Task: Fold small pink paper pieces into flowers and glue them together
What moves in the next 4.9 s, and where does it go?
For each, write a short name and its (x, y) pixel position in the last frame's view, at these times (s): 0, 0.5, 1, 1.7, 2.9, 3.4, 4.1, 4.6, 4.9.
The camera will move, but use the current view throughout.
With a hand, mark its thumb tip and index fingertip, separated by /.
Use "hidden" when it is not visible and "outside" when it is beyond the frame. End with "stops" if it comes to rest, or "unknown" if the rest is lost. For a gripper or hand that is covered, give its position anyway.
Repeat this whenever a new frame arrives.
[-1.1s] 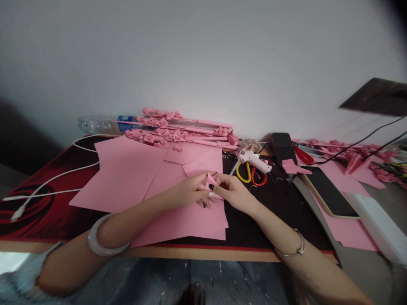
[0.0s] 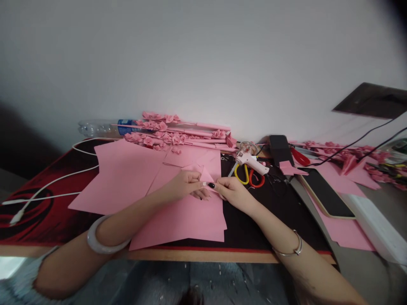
small folded pink paper piece: (207, 178) (210, 198) (209, 209) (205, 180) (208, 180) (210, 184) (209, 183) (209, 186) (209, 187)
left hand: (212, 185)/(206, 189) (211, 201)/(203, 206) (211, 212)/(197, 209) (208, 185)/(207, 184) (209, 183)/(207, 188) (208, 184)/(215, 179) (206, 179)/(214, 177) (207, 182)/(209, 186) (207, 183)/(209, 188)
right hand: (211, 184)/(221, 194) (209, 189)/(218, 196) (210, 190)/(220, 202) (208, 192)/(211, 180) (215, 182)/(210, 175) (215, 181)/(215, 185) (213, 179)/(214, 182) (214, 182)/(213, 184) (214, 184)/(211, 188)

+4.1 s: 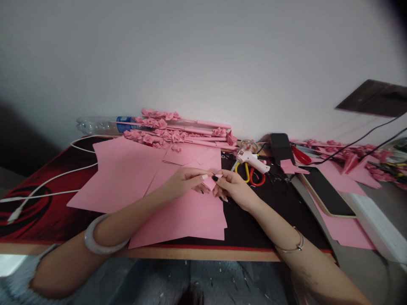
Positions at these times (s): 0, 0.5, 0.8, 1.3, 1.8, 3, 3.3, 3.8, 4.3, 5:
left hand: (207, 178)/(214, 175) (208, 181)/(209, 184) (207, 182)/(209, 186) (207, 178)/(201, 183) (204, 172)/(199, 182) (206, 180)/(205, 180) (205, 182)/(204, 181) (206, 177)/(209, 174) (206, 176)/(206, 177) (209, 181)/(209, 181)
right hand: (214, 178)/(214, 181) (214, 180)/(213, 183) (215, 182)/(211, 186) (217, 174)/(226, 185) (223, 171)/(231, 183) (213, 179)/(217, 184) (213, 181)/(216, 185) (217, 177)/(213, 171) (218, 178)/(212, 176) (214, 180)/(208, 175)

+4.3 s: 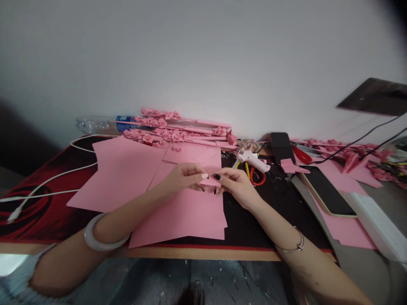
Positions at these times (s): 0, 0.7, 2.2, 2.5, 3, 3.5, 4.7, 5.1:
left hand: (206, 176)/(206, 176) (209, 180)/(209, 180) (207, 183)/(206, 189) (206, 184)/(204, 191) (204, 184)/(200, 194) (202, 177)/(202, 184) (201, 172)/(202, 164) (207, 186)/(215, 173)
right hand: (218, 177)/(212, 176) (214, 179)/(208, 174) (213, 182)/(207, 179) (213, 183)/(209, 182) (214, 185)/(211, 187) (219, 174)/(218, 176) (216, 174)/(218, 179) (215, 174)/(216, 181)

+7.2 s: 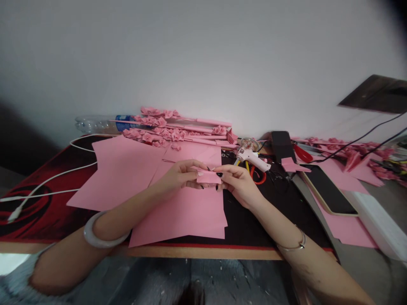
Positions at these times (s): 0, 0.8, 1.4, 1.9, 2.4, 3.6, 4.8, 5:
small folded pink paper piece: (209, 177) (208, 180) (207, 181) (207, 181) (207, 183) (205, 187) (207, 180) (207, 180)
left hand: (204, 175)/(207, 171) (207, 180)/(207, 174) (205, 181)/(207, 177) (204, 181)/(207, 177) (205, 185)/(208, 187) (207, 186)/(205, 191) (206, 178)/(207, 182) (204, 176)/(207, 181)
right hand: (220, 175)/(214, 171) (214, 179)/(211, 173) (212, 182)/(212, 177) (212, 182)/(213, 179) (212, 185)/(212, 182) (212, 185)/(209, 189) stops

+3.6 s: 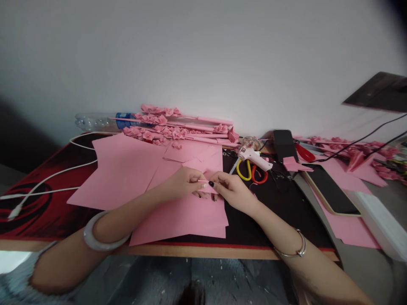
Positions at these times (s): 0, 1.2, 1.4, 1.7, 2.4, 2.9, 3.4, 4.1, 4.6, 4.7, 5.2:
small folded pink paper piece: (207, 186) (208, 179) (208, 179) (208, 180) (212, 174) (212, 174) (210, 174) (212, 178) (210, 180) (209, 179) (210, 171)
left hand: (209, 185)/(206, 190) (207, 177)/(208, 181) (206, 175)/(208, 180) (207, 175)/(210, 181) (205, 173)/(206, 164) (206, 178)/(211, 170) (204, 170)/(208, 176) (205, 174)/(208, 172) (204, 178)/(197, 186) (203, 174)/(193, 183) (205, 172)/(208, 172)
right hand: (213, 185)/(210, 188) (213, 181)/(213, 186) (213, 182)/(213, 187) (213, 178)/(213, 187) (217, 172)/(221, 183) (212, 181)/(215, 179) (218, 174)/(217, 176) (224, 175)/(219, 173) (217, 178)/(214, 170) (215, 180)/(212, 170) (218, 171)/(217, 176)

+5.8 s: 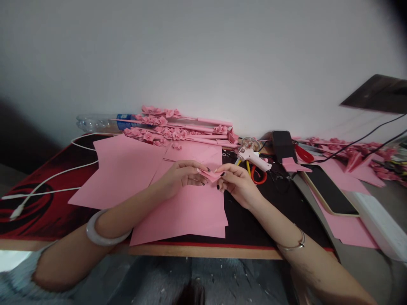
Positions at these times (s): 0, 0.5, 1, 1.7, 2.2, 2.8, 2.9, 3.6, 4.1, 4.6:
small folded pink paper piece: (211, 175) (212, 176) (212, 169) (210, 168) (211, 165) (214, 165) (215, 164) (214, 164) (215, 162) (215, 166)
left hand: (201, 171)/(207, 170) (196, 167)/(201, 168) (204, 167)/(204, 163) (203, 171)/(203, 175) (206, 164)/(205, 173) (207, 165)/(207, 181) (209, 166)/(209, 183) (208, 166)/(208, 183) (205, 165)/(207, 180) (205, 169)/(204, 181)
right hand: (222, 175)/(218, 172) (229, 175)/(221, 171) (222, 170)/(220, 171) (220, 173)/(221, 179) (220, 170)/(222, 179) (218, 172)/(218, 183) (220, 170)/(219, 184) (224, 169)/(223, 186) (227, 167)/(224, 184) (225, 170)/(224, 183)

